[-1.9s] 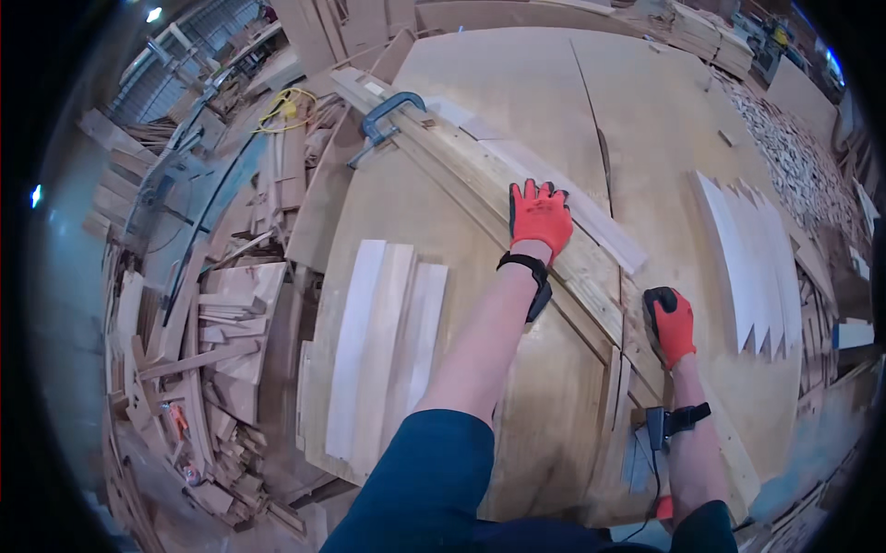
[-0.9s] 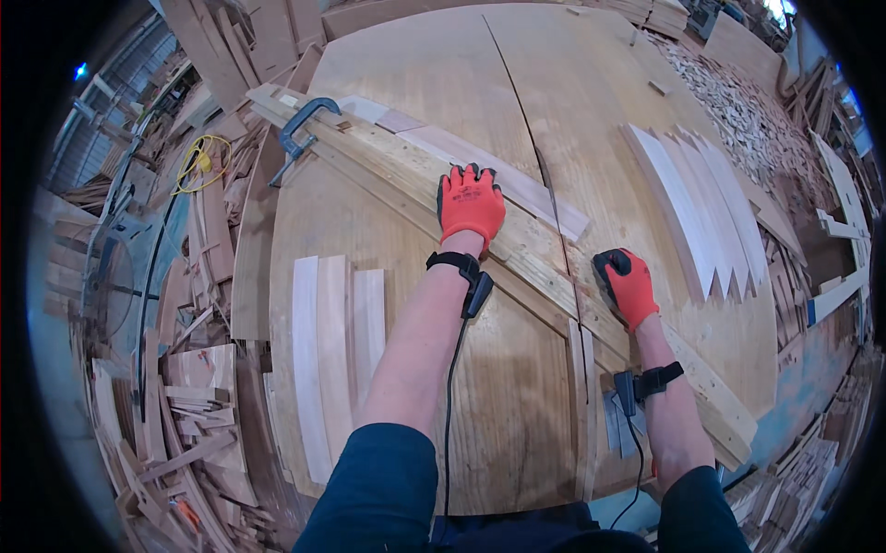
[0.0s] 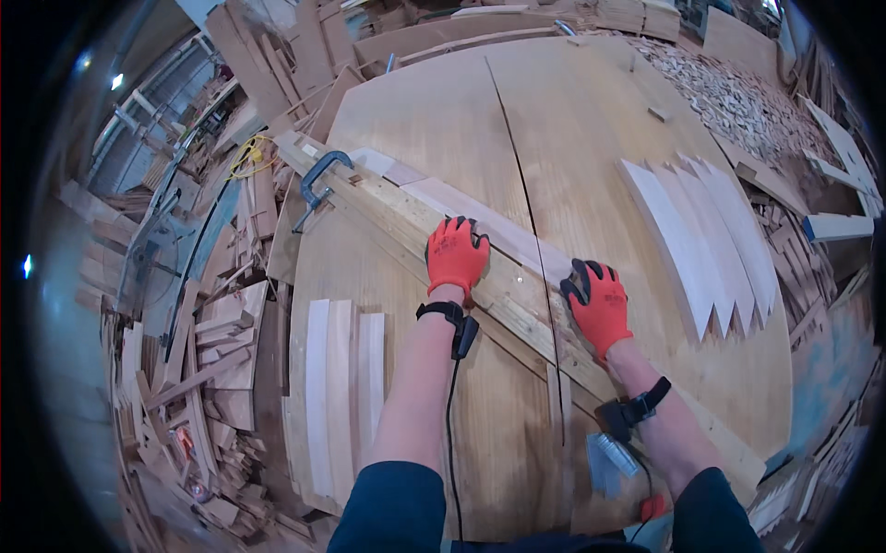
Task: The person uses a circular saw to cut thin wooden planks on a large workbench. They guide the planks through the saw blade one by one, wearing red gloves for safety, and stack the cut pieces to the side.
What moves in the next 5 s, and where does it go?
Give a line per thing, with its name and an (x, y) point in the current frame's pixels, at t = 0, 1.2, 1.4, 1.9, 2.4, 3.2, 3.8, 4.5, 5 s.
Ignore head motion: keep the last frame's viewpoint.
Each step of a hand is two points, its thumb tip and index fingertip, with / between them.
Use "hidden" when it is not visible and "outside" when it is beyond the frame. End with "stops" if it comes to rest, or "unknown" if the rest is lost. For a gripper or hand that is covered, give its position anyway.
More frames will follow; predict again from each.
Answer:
pale wooden plank: (480, 221) (473, 261) (521, 270) (743, 250) (743, 300) (735, 304) stops
pale wooden plank: (371, 390) (374, 442) (364, 444) (348, 435) (465, 405) (593, 382) (595, 380) (588, 370) (591, 364)
plywood sliding saw table with diagonal fence: (509, 293) (501, 380) (501, 380) (501, 380) (501, 380) (501, 380) (495, 357) (490, 350) (492, 347)
left hand: (484, 237)/(468, 222) (392, 466)/(361, 447) (374, 464)/(350, 445) (357, 461)/(332, 437) (478, 426)/(494, 406) (422, 376)/(398, 353) unknown
right hand: (569, 289)/(580, 268) (514, 329)/(518, 285) (555, 334)/(561, 300) (747, 326)/(757, 300) (761, 350)/(769, 327) (632, 436)/(639, 408) (591, 392)/(599, 366) (580, 379)/(589, 358) (582, 373)/(592, 352)

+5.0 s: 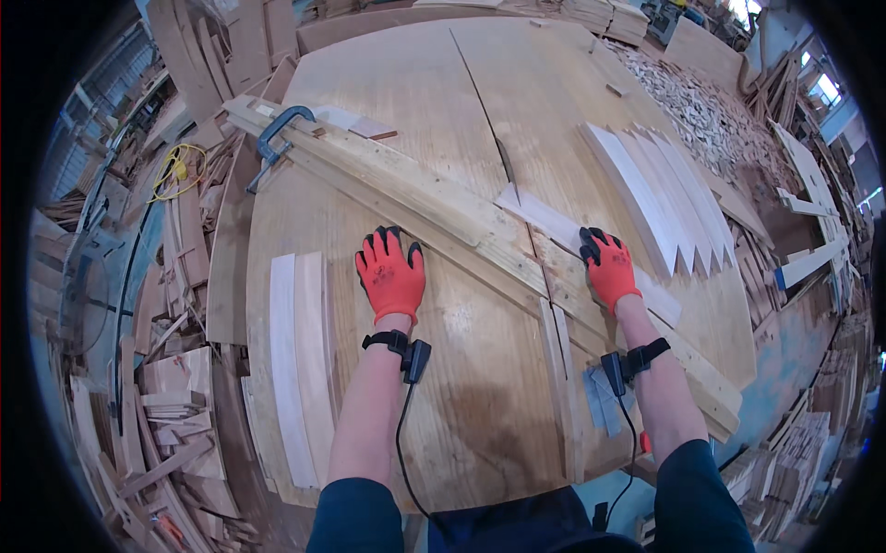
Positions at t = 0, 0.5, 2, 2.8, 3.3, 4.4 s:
pale wooden plank: (592, 249) (590, 250) (587, 227) (601, 214) (508, 191) (459, 182)
plywood sliding saw table with diagonal fence: (491, 232) (494, 235) (478, 239) (494, 253) stops
left hand: (415, 249)/(390, 230) (408, 250)/(383, 230) (493, 215)/(466, 200) (615, 201)/(605, 158) (464, 235)/(454, 205) (442, 192)/(431, 180)
right hand: (587, 259)/(590, 236) (582, 253)/(583, 232) (597, 279)/(593, 247) (641, 284)/(639, 258) (577, 247)/(563, 224) (569, 250)/(562, 231)

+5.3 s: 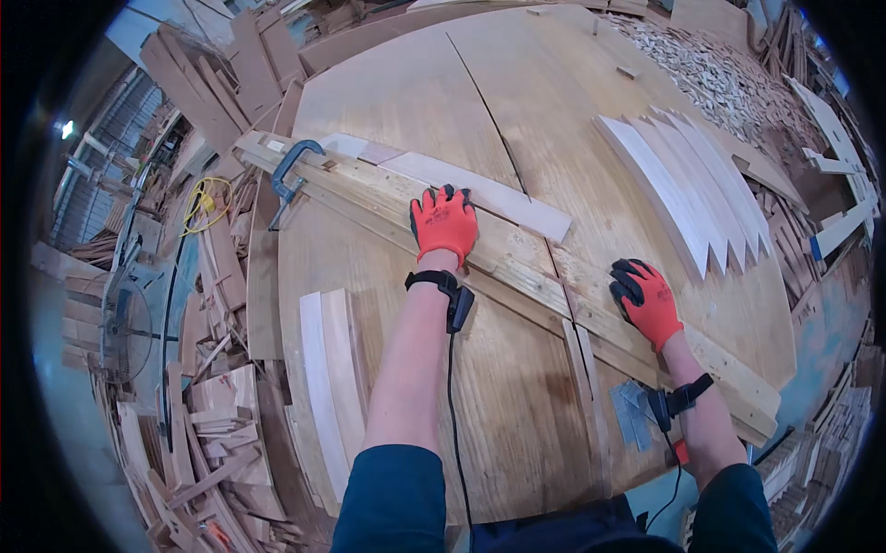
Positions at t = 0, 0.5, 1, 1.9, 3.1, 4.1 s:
pale wooden plank: (479, 191) (476, 186) (463, 190) (444, 199) (514, 190) (635, 175)
pinkish wooden plank: (342, 380) (342, 380) (342, 380) (342, 380) (320, 378) (534, 182)
left hand: (468, 207)/(456, 193) (464, 207)/(451, 191) (462, 212)/(446, 194) (446, 203)/(421, 185) (351, 417)/(285, 398) (516, 244)/(524, 209)
right hand: (619, 292)/(616, 274) (611, 293)/(608, 274) (615, 294)/(612, 275) (554, 227)/(569, 206) (561, 214)/(554, 185) (689, 193)/(687, 161)

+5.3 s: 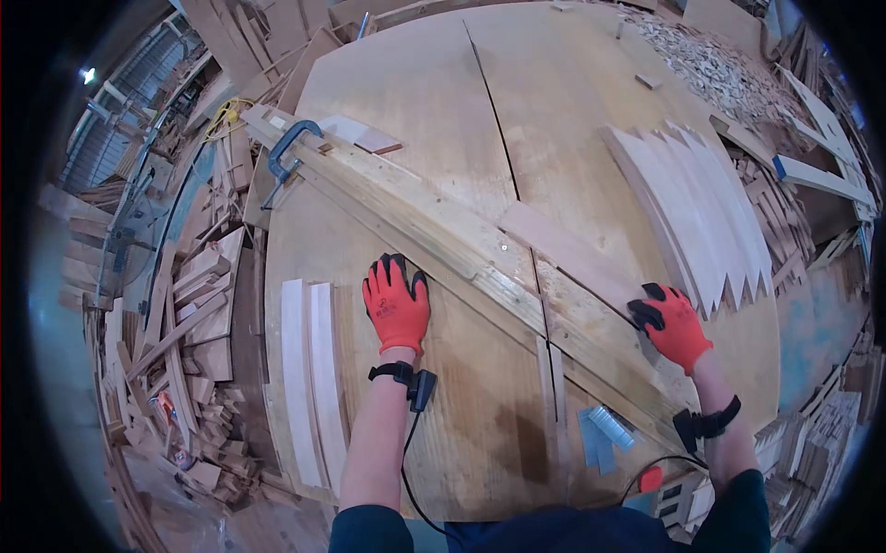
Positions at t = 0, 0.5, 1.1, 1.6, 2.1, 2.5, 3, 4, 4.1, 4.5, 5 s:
pinkish wooden plank: (592, 272) (590, 269) (585, 267) (592, 261) (597, 263) (597, 258) (595, 260) (584, 219) (583, 220) (515, 182) (441, 162)
small triangular wood offcut: hidden hidden hidden hidden hidden (509, 213) (509, 213) (514, 204) (514, 205) (499, 340) (445, 402)
plywood sliding saw table with diagonal fence: (496, 260) (489, 253) (488, 249) (499, 242) (497, 240) (498, 239) (492, 248) (483, 240) stops
left hand: (417, 282)/(392, 258) (415, 272)/(391, 250) (419, 262)/(396, 242) (429, 257)/(404, 238) (429, 256)/(406, 238) (428, 259)/(404, 241) (422, 266)/(396, 246) (532, 232)/(508, 212) (532, 230)/(508, 210) (492, 365)/(488, 322) (455, 421)/(432, 390)
right hand: (640, 326)/(634, 304) (588, 289)/(591, 263) (573, 284)/(581, 260) (582, 273)/(586, 250) (584, 267)/(584, 245) (584, 269)/(584, 248) (581, 268)/(597, 240) (583, 246)/(587, 216) (585, 249)/(589, 219) (517, 208)/(517, 183) (445, 179)/(441, 163)

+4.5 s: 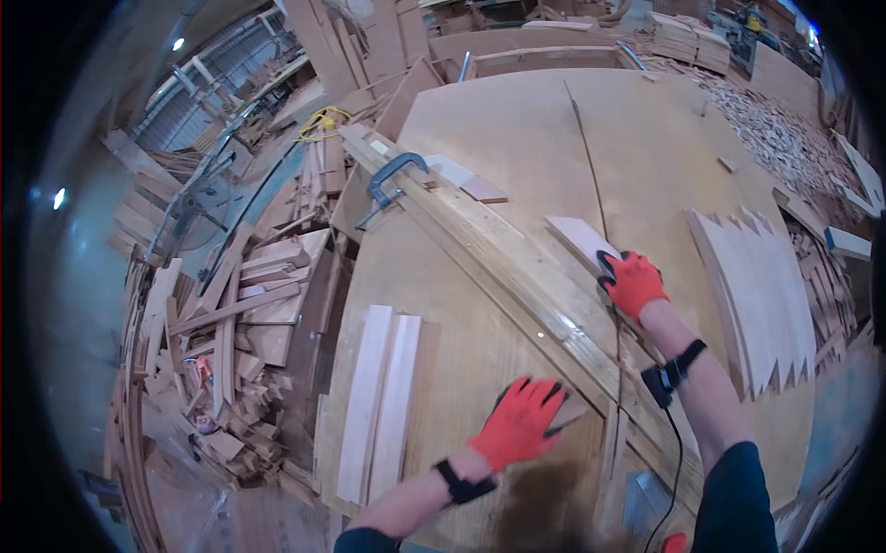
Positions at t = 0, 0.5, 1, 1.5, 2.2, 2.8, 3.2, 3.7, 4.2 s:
pinkish wooden plank: (604, 259) (536, 229) (562, 254) (562, 254) (559, 254) (560, 254) (556, 252) (553, 251) (550, 246)
small triangular wood offcut: (568, 411) (499, 461) (534, 360) hidden hidden hidden hidden hidden hidden
plywood sliding saw table with diagonal fence: (568, 307) (568, 307) (568, 307) (568, 307) (568, 307) (598, 319) (563, 346) (547, 344) (549, 331)
left hand: (555, 433)/(561, 392) (503, 480)/(489, 447) (529, 387)/(513, 346) (507, 355)/(483, 319) (548, 272)/(544, 243) (542, 262)/(535, 242) stops
right hand: (603, 284)/(605, 260) (538, 246)/(536, 229) (549, 365)/(557, 341) (740, 236)/(725, 244) (626, 303)/(628, 296) (641, 362)/(647, 346) (648, 375)/(657, 360) stops

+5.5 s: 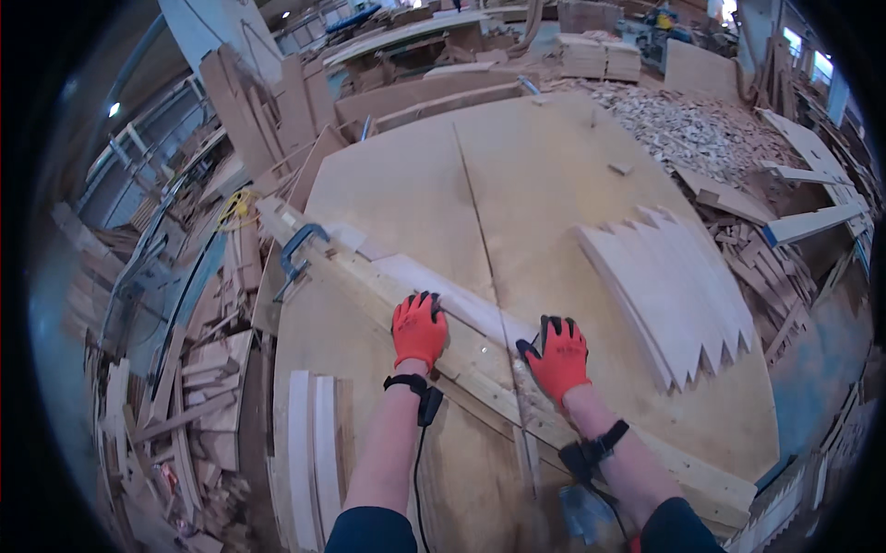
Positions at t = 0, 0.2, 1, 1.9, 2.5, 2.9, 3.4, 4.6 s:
pinkish wooden plank: (450, 296) (455, 304) (468, 294) (676, 263) (675, 309) stops
whitish wooden plank: (300, 463) (300, 463) (299, 491) (333, 453) (516, 456) (606, 406) (604, 400) (568, 406)
left hand: (439, 311)/(431, 294) (442, 326)/(433, 309) (348, 471)/(301, 453) (334, 481)/(309, 450) (532, 470)/(561, 436) (462, 418)/(440, 381) (410, 434)/(387, 413) (412, 402)/(390, 384)
right hand: (527, 347)/(546, 325) (525, 357)/(543, 337) (482, 341)/(485, 309) (695, 326)/(697, 298) (643, 424)/(649, 373) (626, 438)/(644, 390) (631, 431)/(638, 400) (583, 406)/(591, 382)

